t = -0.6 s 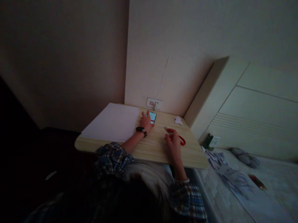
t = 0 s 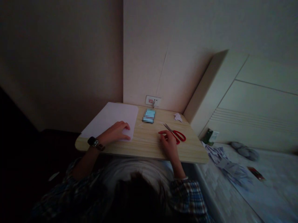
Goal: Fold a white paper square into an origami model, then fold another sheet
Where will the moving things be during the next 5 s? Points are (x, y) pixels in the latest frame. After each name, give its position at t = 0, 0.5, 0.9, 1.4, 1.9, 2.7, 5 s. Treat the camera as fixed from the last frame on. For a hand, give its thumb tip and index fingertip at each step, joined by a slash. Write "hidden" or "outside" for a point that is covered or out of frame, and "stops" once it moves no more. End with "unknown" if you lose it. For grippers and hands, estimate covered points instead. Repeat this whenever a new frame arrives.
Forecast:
white paper sheet: (112, 120) (112, 120) (112, 120) (112, 120) (112, 120) (112, 120) (123, 117)
left hand: (130, 137)/(129, 131) (129, 137)/(129, 132) (128, 133)/(128, 131) (129, 135)/(130, 131) (130, 129)/(130, 127) (97, 126)/(90, 131) unknown
right hand: (162, 136)/(159, 133) (157, 134)/(153, 133) (154, 128)/(151, 125) (151, 133)/(146, 132) (149, 136)/(144, 134) (151, 135)/(145, 135) (133, 127)/(131, 128)

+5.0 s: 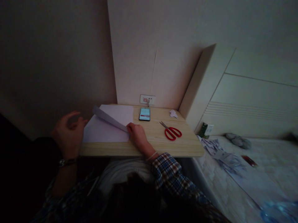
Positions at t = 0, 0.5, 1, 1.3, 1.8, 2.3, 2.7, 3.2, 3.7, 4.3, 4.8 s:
white paper sheet: (114, 118) (113, 118) (113, 114) (111, 128) (116, 138) (131, 135) (137, 136) (139, 141) (139, 141) (143, 133) (146, 129)
right hand: (128, 128)/(126, 129) (128, 128)/(127, 130) (131, 123)/(130, 125) (137, 141)/(135, 144) (149, 129)/(150, 123) (152, 126)/(151, 117) (152, 123)/(150, 112) (147, 137)/(141, 125) (144, 141)/(141, 125) (150, 126)/(152, 119) (154, 126)/(158, 115)

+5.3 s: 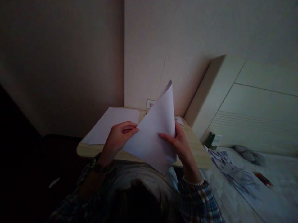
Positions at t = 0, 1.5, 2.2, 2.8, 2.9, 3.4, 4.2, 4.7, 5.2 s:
white paper sheet: (154, 133) (159, 132) (157, 132) (157, 133) (156, 133) (157, 133) (156, 137) (159, 139) (158, 140)
left hand: (140, 129)/(139, 129) (139, 130)/(140, 132) (138, 133)/(140, 131) (144, 124)/(146, 126) (145, 122)/(146, 126) (143, 122)/(146, 127) (144, 126)/(147, 130) (145, 127)/(150, 123) (145, 129)/(154, 119)
right hand: (160, 133)/(165, 121) (169, 120)/(170, 113) (169, 119)/(171, 116) (165, 121)/(168, 118) (164, 122)/(168, 119) (163, 123)/(167, 121) (161, 113)/(166, 108) (172, 111)/(176, 112) (171, 112)/(170, 112)

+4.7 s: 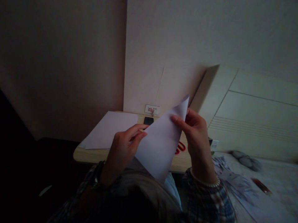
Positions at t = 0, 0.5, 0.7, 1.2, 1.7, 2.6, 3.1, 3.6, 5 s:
white paper sheet: (158, 144) (157, 145) (157, 145) (158, 145) (158, 145) (156, 148) (157, 149) (156, 145) (155, 114)
left hand: (145, 132)/(149, 128) (145, 134)/(153, 124) (144, 134)/(153, 124) (145, 133)/(153, 125) (152, 126)/(156, 123) (149, 129)/(156, 127) (149, 128)/(155, 124) (150, 124)/(155, 121) (153, 115)/(153, 117)
right hand: (171, 116)/(175, 118) (170, 118)/(169, 117) (169, 119)/(169, 118) (169, 118)/(170, 118) (168, 118)/(169, 117) (172, 113)/(178, 120) (173, 109)/(176, 118) (173, 102)/(176, 111) (157, 99)/(160, 103)

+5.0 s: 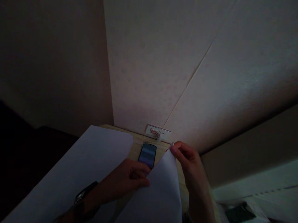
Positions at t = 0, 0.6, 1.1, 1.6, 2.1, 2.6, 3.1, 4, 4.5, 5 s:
white paper sheet: (157, 195) (151, 195) (153, 200) (154, 203) (153, 205) (156, 206) (148, 200) (139, 203) (134, 192) (128, 182)
left hand: (152, 184)/(153, 184) (146, 185)/(144, 185) (150, 192)/(144, 191) (150, 195)/(148, 195) (148, 196)/(149, 194) (148, 201)/(151, 202) (146, 185)/(142, 185) (141, 170)/(142, 164) (133, 167)/(135, 161) (126, 157)/(125, 153)
right hand: (170, 145)/(173, 156) (161, 146)/(153, 156) (173, 154)/(161, 163) (168, 156)/(160, 164) (172, 155)/(162, 164) (175, 158)/(161, 164) unknown

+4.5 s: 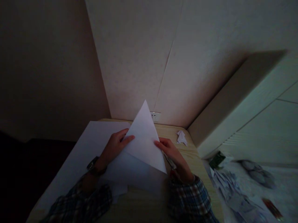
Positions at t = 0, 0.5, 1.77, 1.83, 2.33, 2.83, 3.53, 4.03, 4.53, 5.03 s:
white paper sheet: (139, 152) (133, 146) (133, 134) (133, 132) (137, 133) (135, 126) (142, 156) (159, 139) (161, 139) (167, 145)
left hand: (135, 136)/(136, 135) (129, 130)/(127, 130) (122, 127)/(121, 125) (122, 127)/(121, 126) (124, 126)/(121, 125) (120, 124)/(116, 112) (158, 135)/(156, 138) (132, 137)/(130, 141) (125, 138)/(121, 144) (126, 144)/(121, 148)
right hand: (154, 141)/(152, 147) (154, 139)/(157, 150) (161, 136)/(162, 144) (162, 136)/(162, 141) (168, 128)/(169, 135) (174, 123)/(171, 126) (164, 133)/(160, 140) (196, 126)/(192, 129) (204, 116)/(201, 119) (207, 118)/(204, 121)

